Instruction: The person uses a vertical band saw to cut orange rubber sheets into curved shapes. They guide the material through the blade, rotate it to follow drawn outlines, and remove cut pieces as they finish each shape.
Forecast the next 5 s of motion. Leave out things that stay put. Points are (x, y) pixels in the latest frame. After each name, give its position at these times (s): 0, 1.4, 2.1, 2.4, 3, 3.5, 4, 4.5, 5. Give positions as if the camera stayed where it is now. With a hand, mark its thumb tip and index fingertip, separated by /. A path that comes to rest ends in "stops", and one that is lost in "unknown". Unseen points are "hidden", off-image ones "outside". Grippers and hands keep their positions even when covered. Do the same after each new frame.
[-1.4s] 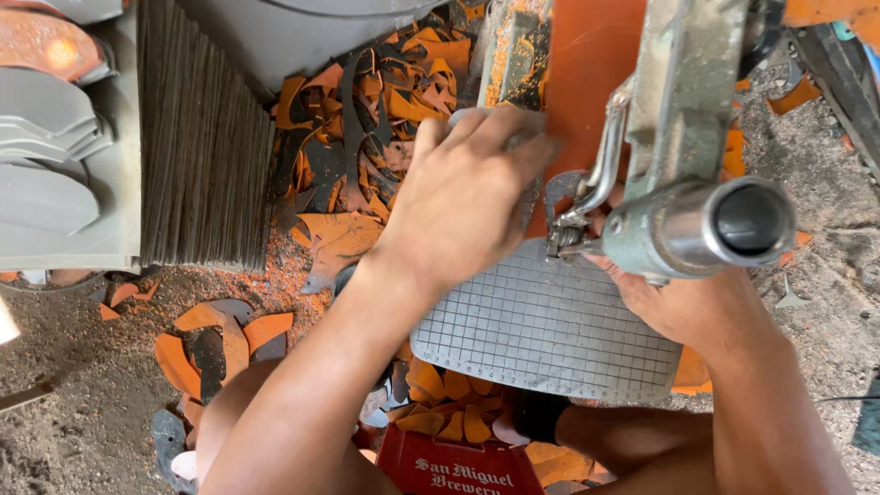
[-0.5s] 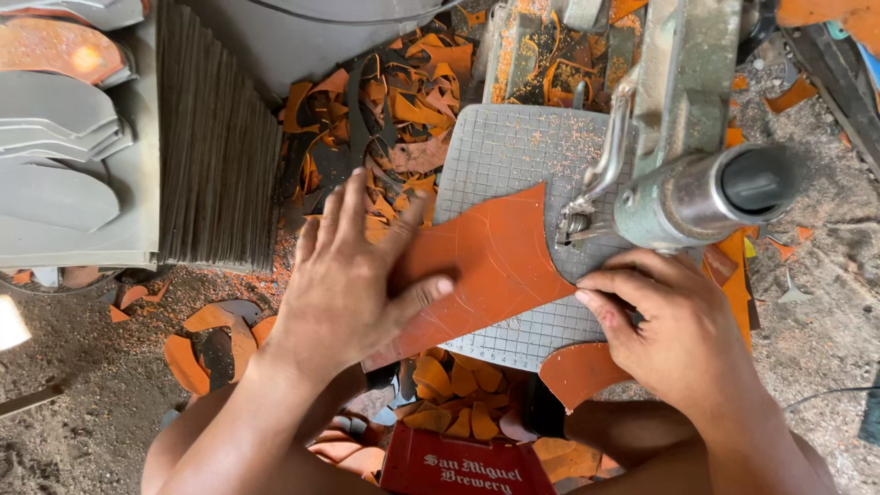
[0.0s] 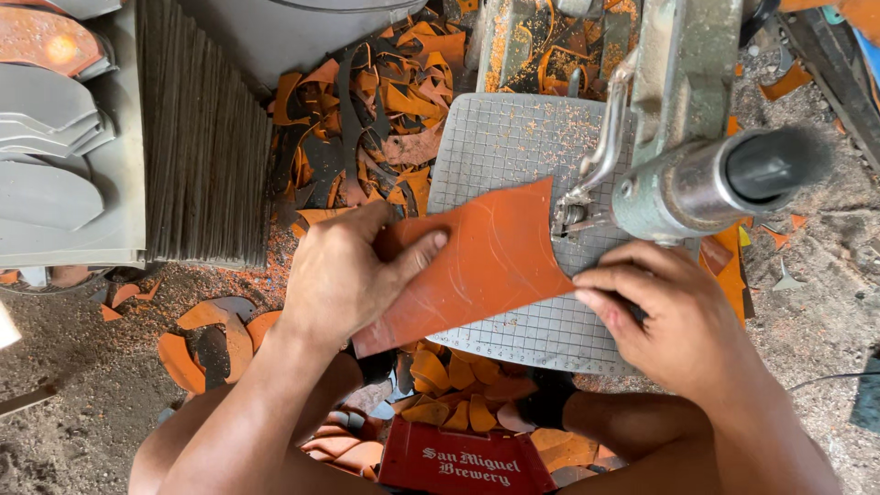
large orange rubber sheet: (465, 265) (470, 252) (476, 272) (483, 280) (501, 299) (568, 353) (586, 322) (588, 306) (588, 301)
left hand: (439, 243)/(388, 245) (426, 234)/(417, 232) (547, 421)/(519, 327) (575, 427)/(531, 324) (624, 453)/(566, 332) (525, 375)/(548, 331) (504, 339)/(511, 286) (518, 338)/(513, 279) (523, 334)/(515, 273)
right hand: (581, 300)/(584, 279) (607, 227)/(612, 205) (606, 218)/(608, 193) (615, 227)/(605, 199) (614, 210)/(600, 182) (584, 356)/(581, 310) (580, 401)/(619, 297) (579, 369)/(620, 275) (583, 363)/(618, 269)

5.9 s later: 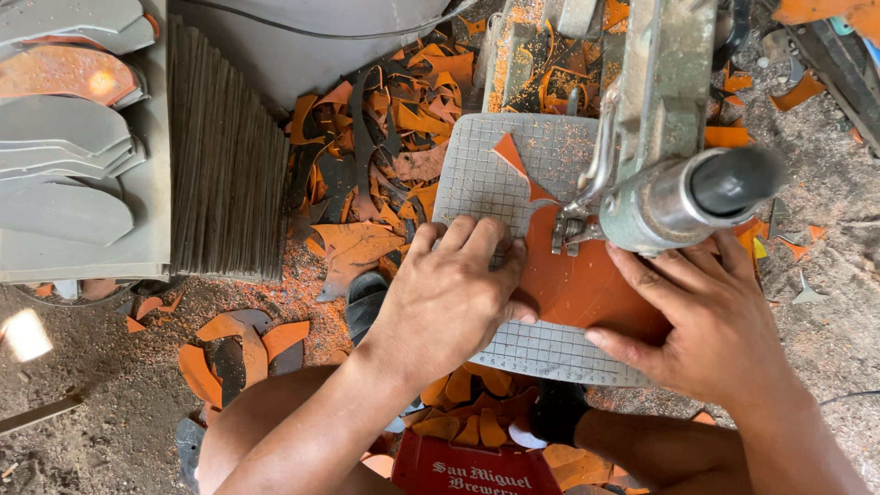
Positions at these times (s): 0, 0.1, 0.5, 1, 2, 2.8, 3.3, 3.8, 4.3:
large orange rubber sheet: (598, 286) (598, 285) (602, 268) (602, 251) (582, 196) (565, 172) (557, 159) (544, 152) (534, 140)
left hand: (531, 316)/(514, 259) (532, 316)/(513, 256) (537, 308)/(513, 253) (541, 299)/(513, 235) (548, 276)/(505, 210) (506, 271)/(491, 223) (511, 262)/(482, 223) (486, 252)/(474, 240) (531, 259)/(528, 227)
right hand: (590, 336)/(617, 249) (592, 334)/(617, 247) (601, 322)/(627, 241) (612, 306)/(643, 232) (611, 261)/(642, 225) (656, 202)/(691, 152) (646, 166)/(679, 110) (623, 163)/(639, 107) (600, 190)/(593, 126)

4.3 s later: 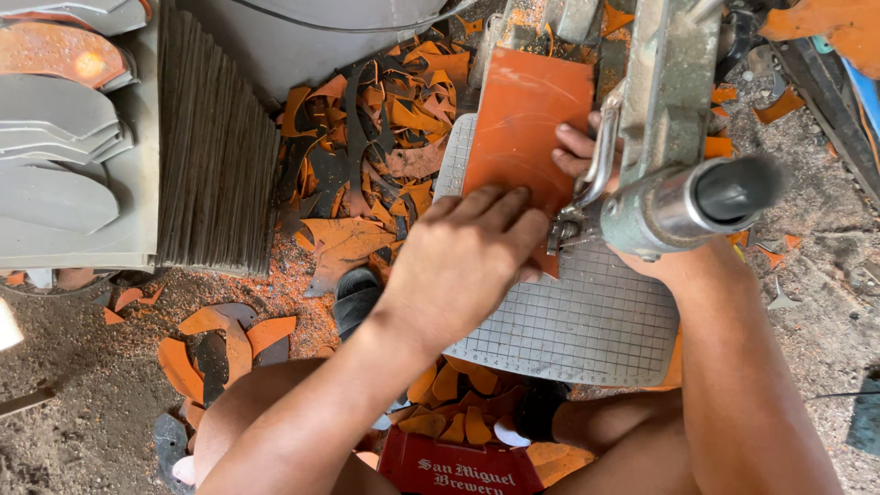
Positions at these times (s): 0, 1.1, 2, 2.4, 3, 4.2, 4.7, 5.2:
large orange rubber sheet: (529, 144) (489, 192) (483, 180) (484, 173) (485, 167) (485, 156) (560, 115) (707, 176)
left hand: (525, 261)/(523, 230) (533, 296)/(518, 264) (535, 275)/(519, 253) (534, 268)/(520, 246) (534, 259)/(521, 236) (536, 255)/(522, 229) (517, 218)/(544, 197) (459, 323)/(479, 299)
right hand: (592, 195)/(586, 132) (579, 301)/(582, 280) (578, 283)/(580, 265) (581, 274)/(581, 258) (581, 265)/(597, 257) (580, 269)/(598, 254) (609, 223)/(615, 160) (623, 289)/(627, 268)

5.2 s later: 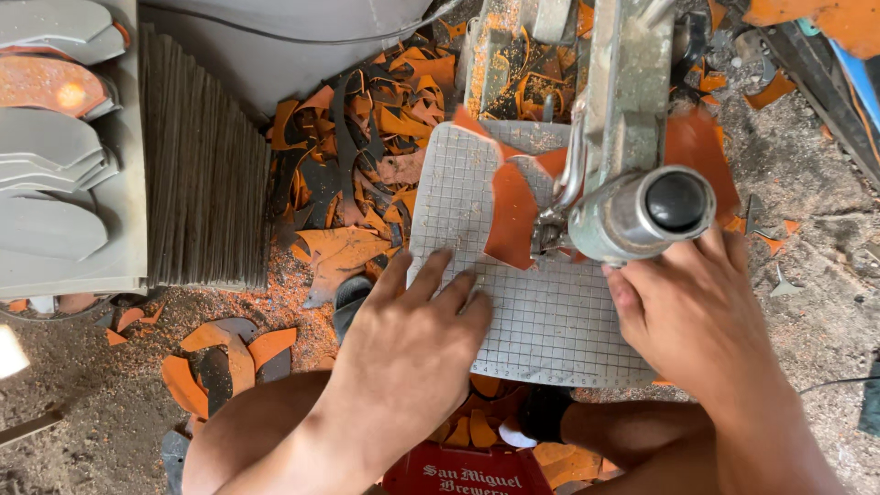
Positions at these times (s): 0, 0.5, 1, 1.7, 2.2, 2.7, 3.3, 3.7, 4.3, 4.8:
large orange rubber sheet: (692, 172) (643, 255) (620, 262) (587, 249) (593, 260) (599, 264) (599, 270) (602, 274) (523, 313) (542, 329)
pointed orange rubber scrap: (488, 138) (488, 138) (488, 138) (516, 116) (547, 115) (572, 96) hidden hidden hidden hidden
left hand: (445, 328)/(466, 303) (479, 279)/(494, 223) (524, 336)/(535, 259) (516, 349)/(530, 261) (510, 317)/(524, 252) (506, 301)/(525, 240) (506, 286)/(531, 230) (507, 275)/(526, 224) (561, 430)/(520, 311) (546, 417)/(535, 337)
right hand: (612, 288)/(615, 266) (590, 292)/(618, 205) (580, 294)/(606, 241) (572, 286)/(598, 219) (563, 283)/(596, 230) (574, 298)/(600, 242) (554, 292)/(600, 255) (548, 285)/(597, 248) (580, 395)/(598, 321) (612, 379)/(602, 336)

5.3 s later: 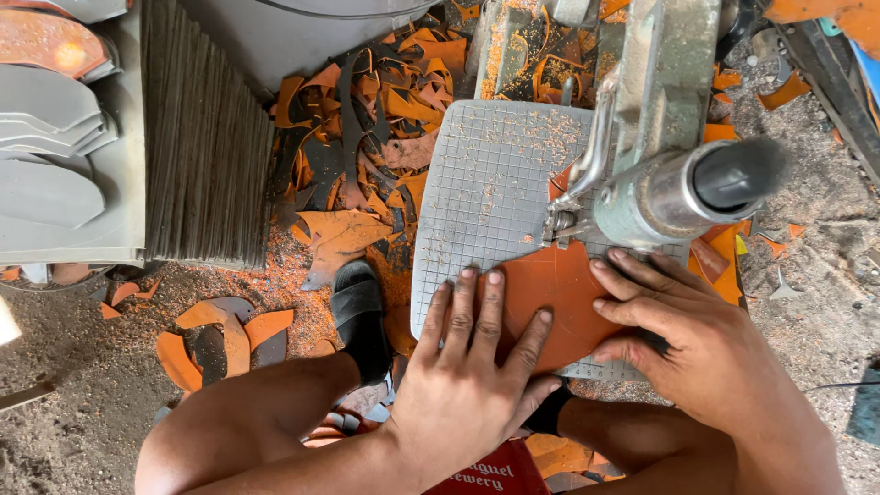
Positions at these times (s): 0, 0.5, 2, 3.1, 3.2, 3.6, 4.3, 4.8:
large orange rubber sheet: (547, 305) (545, 301) (551, 279) (541, 243) (540, 240) (540, 219) (546, 187) (553, 167)
left hand: (556, 385)/(542, 309) (555, 378)/(542, 305) (550, 341)/(529, 256) (537, 303)/(524, 217) (535, 299)/(521, 215) (529, 284)/(521, 201) (518, 254)/(527, 183) (516, 230)/(534, 164)
right hand: (617, 351)/(606, 311) (610, 347)/(611, 310) (599, 325)/(610, 288) (580, 294)/(614, 276) (578, 296)/(615, 276) (573, 282)/(611, 269) (582, 282)/(596, 254) (574, 272)/(597, 254)

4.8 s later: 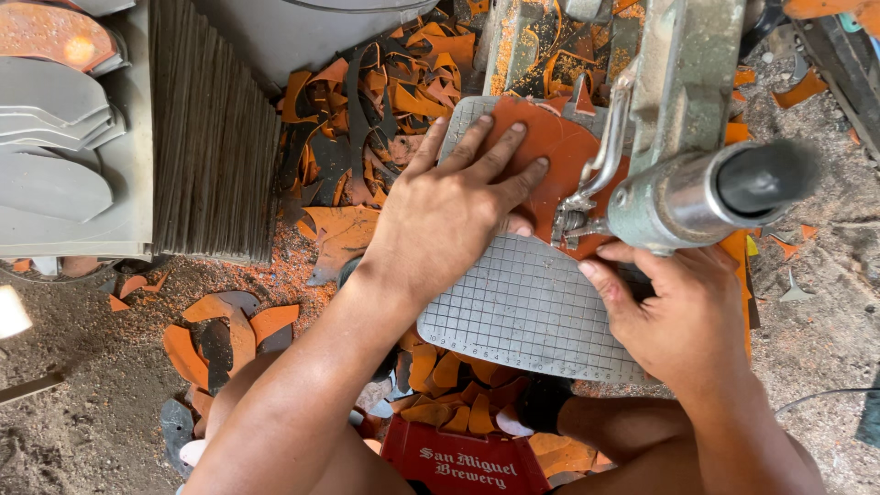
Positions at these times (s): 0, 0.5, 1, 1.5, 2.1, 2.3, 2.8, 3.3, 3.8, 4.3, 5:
large orange rubber sheet: (561, 165) (567, 148) (581, 138) (521, 156) (444, 255) (462, 361) (468, 332) (477, 274) (481, 270) (469, 264) (481, 282)
left hand: (522, 228)/(541, 161) (529, 213)/(549, 136) (542, 201)/(563, 133) (481, 223)/(498, 178) (470, 310)/(452, 222) (463, 326)/(464, 260) (514, 280)/(476, 187) (511, 337)/(516, 260) (520, 335)/(524, 263) (505, 323)/(504, 248) (520, 338)/(512, 276)
right hand: (580, 272)/(604, 253) (572, 265)/(598, 259) (567, 256)/(588, 244) (620, 314)/(611, 275) (609, 291)/(605, 267) (602, 285)/(605, 261) (619, 280)/(607, 269) (620, 275)/(612, 249) (609, 273)/(602, 258) (598, 278)/(603, 256) (573, 274)/(601, 262)

